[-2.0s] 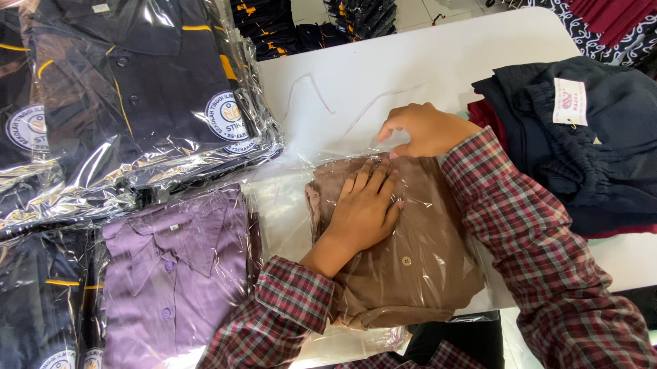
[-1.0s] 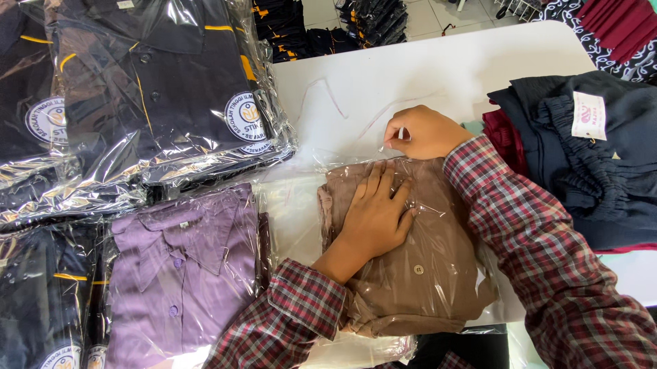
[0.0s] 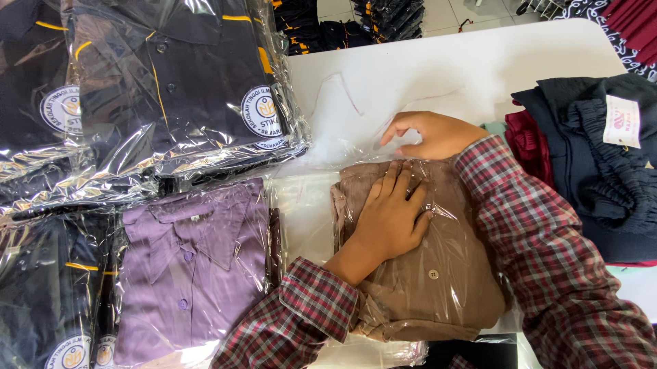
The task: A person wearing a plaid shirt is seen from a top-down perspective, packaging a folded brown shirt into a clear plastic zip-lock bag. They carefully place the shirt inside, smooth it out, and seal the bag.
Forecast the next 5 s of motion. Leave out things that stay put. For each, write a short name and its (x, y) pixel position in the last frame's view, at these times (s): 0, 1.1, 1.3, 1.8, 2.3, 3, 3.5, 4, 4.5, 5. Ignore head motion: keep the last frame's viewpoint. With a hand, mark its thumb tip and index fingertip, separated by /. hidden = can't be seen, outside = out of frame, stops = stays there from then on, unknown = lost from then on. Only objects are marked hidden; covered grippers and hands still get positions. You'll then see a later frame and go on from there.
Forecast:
left hand: (430, 219)/(425, 189) (431, 221)/(424, 187) (429, 221)/(423, 188) (429, 221)/(423, 189) (430, 220)/(424, 189) (432, 219)/(406, 169) (429, 209)/(405, 176) (377, 181)/(384, 174) (367, 161)/(368, 157) (361, 157)/(359, 159)
right hand: (397, 155)/(384, 151) (390, 155)/(374, 144) (377, 160)/(370, 153) (377, 156)/(369, 154) (385, 161)/(375, 157) (371, 148)/(369, 145) (380, 160)/(384, 161) (389, 169)/(395, 171) (384, 159)/(383, 154) (428, 153)/(425, 152)

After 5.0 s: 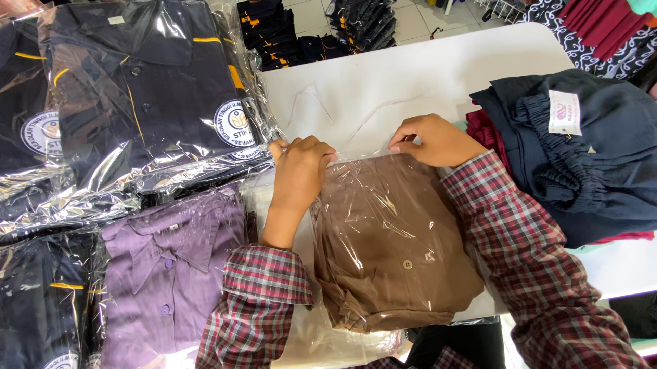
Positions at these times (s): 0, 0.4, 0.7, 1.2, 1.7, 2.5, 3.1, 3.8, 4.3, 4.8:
folded brown shirt in clear plastic bag: (394, 242) (390, 240) (391, 239) (390, 240) (389, 238) (387, 236) (387, 240) (384, 244) (386, 239) (392, 210)
left hand: (332, 161)/(331, 163) (321, 159)/(320, 160) (322, 160)/(323, 160) (323, 161)/(326, 158) (355, 158)/(357, 152) (357, 144)/(365, 137) (374, 150)/(375, 150) (347, 160)/(338, 151) (310, 156)/(313, 156) (311, 138)/(311, 141)
right hand: (393, 153)/(391, 153) (405, 134)/(398, 130) (410, 144)/(402, 144) (401, 168)/(393, 146) (376, 231)/(369, 199) (380, 234)/(369, 201) (383, 239)/(373, 209) (399, 147)/(406, 131) (414, 140)/(410, 138) (434, 113)/(429, 111)

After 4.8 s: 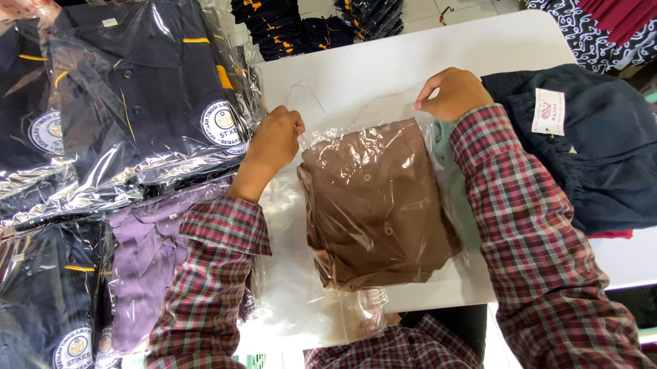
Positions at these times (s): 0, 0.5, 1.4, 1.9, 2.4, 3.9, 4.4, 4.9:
folded brown shirt in clear plastic bag: (378, 204) (380, 208) (380, 209) (376, 215) (379, 215) (377, 217) (382, 234) (375, 227)
left hand: (300, 134)/(300, 137) (305, 145)/(309, 145) (307, 157)/(307, 160) (300, 161)/(306, 163) (329, 163)/(336, 150) (366, 222)/(350, 183) (338, 193)/(293, 171) (323, 183)/(313, 167)
right hand: (421, 110)/(417, 108) (436, 123)/(432, 118) (427, 136)/(425, 135) (425, 155)/(422, 149) (408, 161)/(410, 145) (358, 271)/(349, 240) (372, 306)/(357, 274) (425, 198)/(427, 188)

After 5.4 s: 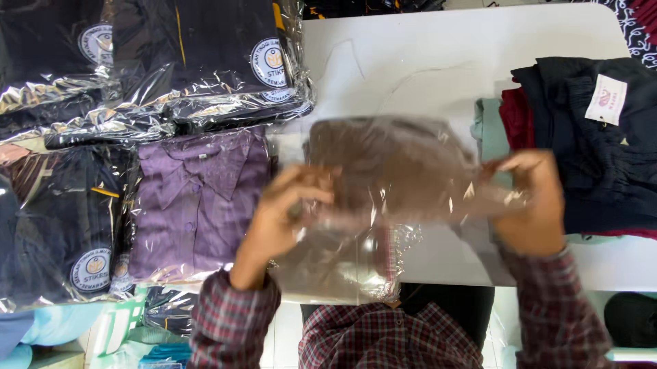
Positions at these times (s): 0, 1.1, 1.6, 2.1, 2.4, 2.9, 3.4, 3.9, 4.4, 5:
folded brown shirt in clear plastic bag: (395, 174) (388, 205) (389, 196) (380, 201) (382, 193) (363, 187) (188, 210) (189, 202) (191, 200) (187, 205)
left hand: (314, 211)/(330, 202) (349, 167)/(306, 151) (336, 145)/(331, 139) (331, 153)/(331, 150) (328, 170)/(328, 155) (280, 185)/(276, 156) (95, 201)/(52, 191) (182, 180)/(157, 151) (187, 181)/(168, 153) (369, 207)/(357, 177)
right hand: (480, 203)/(501, 179) (420, 159)/(433, 145) (452, 137)/(459, 129) (419, 171)/(417, 150) (437, 178)/(459, 122) (436, 191)/(427, 135) (209, 185)/(201, 149) (189, 201)/(171, 167) (209, 185)/(198, 162) (374, 213)/(371, 186)

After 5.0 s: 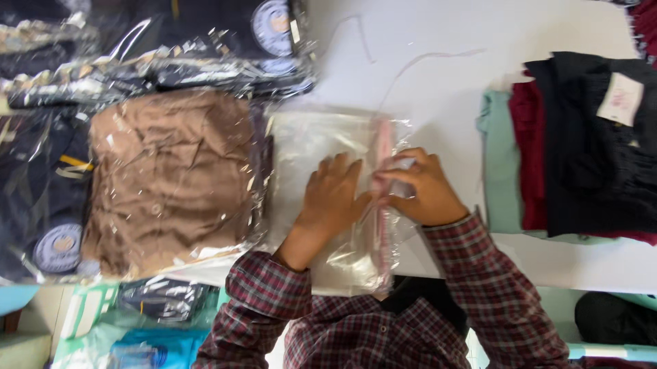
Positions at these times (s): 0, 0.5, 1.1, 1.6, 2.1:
left hand: (373, 201)/(362, 168) (361, 182)/(360, 169) (362, 182)/(359, 169) (372, 182)/(357, 158) (380, 140)/(367, 117)
right hand: (378, 208)/(377, 178) (381, 191)/(384, 192) (381, 192)/(384, 192) (405, 165)/(404, 153) (410, 162)/(417, 135)

